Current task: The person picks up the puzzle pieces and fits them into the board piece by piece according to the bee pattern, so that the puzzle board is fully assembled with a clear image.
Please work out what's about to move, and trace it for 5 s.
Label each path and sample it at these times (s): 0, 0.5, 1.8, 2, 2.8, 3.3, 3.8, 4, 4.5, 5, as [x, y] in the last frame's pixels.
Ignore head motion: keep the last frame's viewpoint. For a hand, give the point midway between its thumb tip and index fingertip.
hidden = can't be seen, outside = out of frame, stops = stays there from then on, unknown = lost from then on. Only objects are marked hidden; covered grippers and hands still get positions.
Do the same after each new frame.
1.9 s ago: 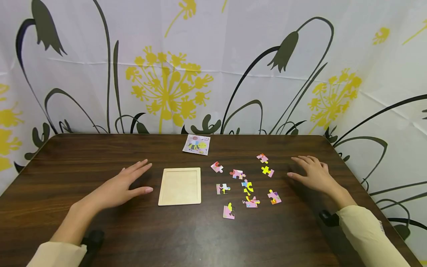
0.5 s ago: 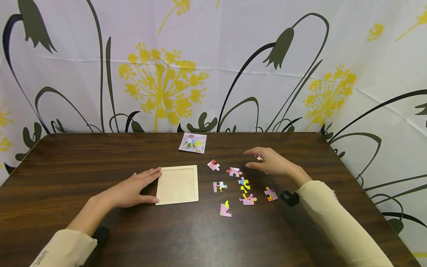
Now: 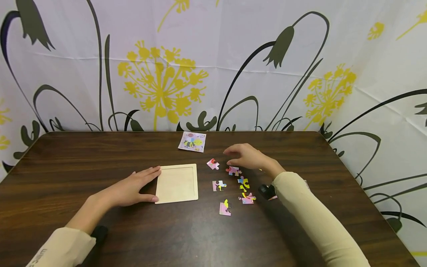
right hand: [217, 158] [207, 160] stops

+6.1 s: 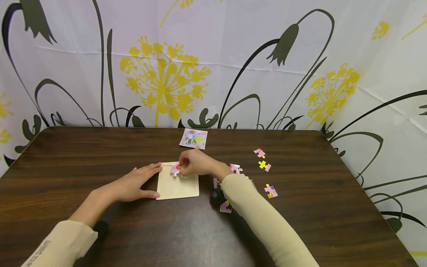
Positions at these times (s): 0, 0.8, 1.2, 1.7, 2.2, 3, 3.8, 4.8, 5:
right hand: [175, 169] [169, 171] [168, 170] [166, 170] [165, 170] [164, 170] [169, 166] [222, 163] [227, 165]

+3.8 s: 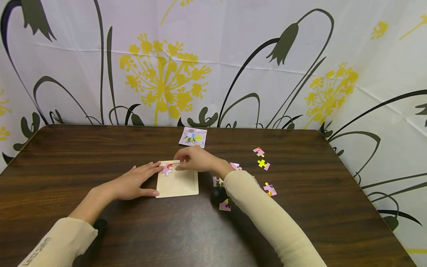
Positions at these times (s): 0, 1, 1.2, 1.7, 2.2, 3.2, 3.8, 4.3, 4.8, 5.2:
pink edge puzzle piece with red tab: [235, 166] [235, 166] [233, 167] [233, 167] [233, 167] [233, 165] [233, 165] [233, 164] [232, 162] [226, 157]
right hand: [169, 165] [221, 162] [227, 164] [228, 167] [228, 167] [227, 166] [228, 166] [228, 165] [228, 162] [221, 158]

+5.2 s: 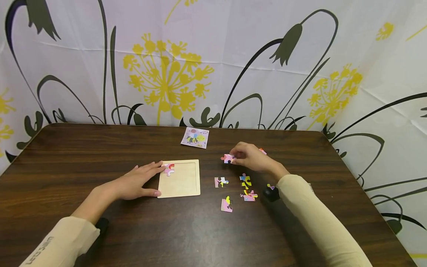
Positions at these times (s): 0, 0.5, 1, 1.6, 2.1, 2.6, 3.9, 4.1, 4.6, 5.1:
pink edge puzzle piece with red tab: [228, 158] [212, 156] [193, 161] [181, 166] stops
right hand: [223, 159] [207, 157] [190, 162] [177, 166] [174, 167] stops

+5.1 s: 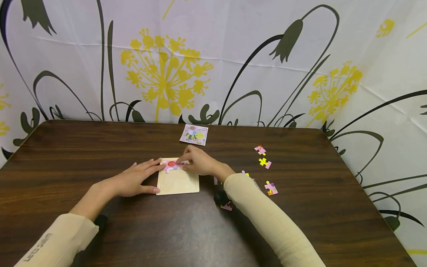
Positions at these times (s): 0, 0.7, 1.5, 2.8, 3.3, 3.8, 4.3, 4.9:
right hand: [172, 166] [174, 163] [204, 156] [252, 149] [252, 148] [252, 149] [251, 150] [254, 151]

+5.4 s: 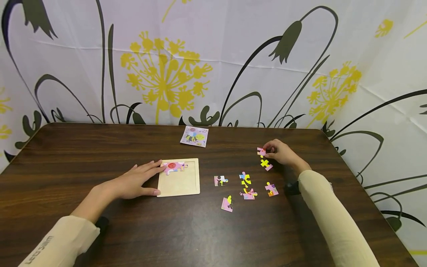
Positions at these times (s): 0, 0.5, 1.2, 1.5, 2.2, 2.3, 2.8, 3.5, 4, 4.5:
pink corner puzzle piece with yellow tab: [262, 152] [262, 153] [263, 153] [260, 153] [239, 149] [234, 150] [211, 157] [193, 164] [189, 166] [190, 166]
right hand: [255, 152] [256, 153] [257, 153] [254, 154] [234, 150] [229, 151] [207, 156] [189, 164] [185, 165] [185, 166]

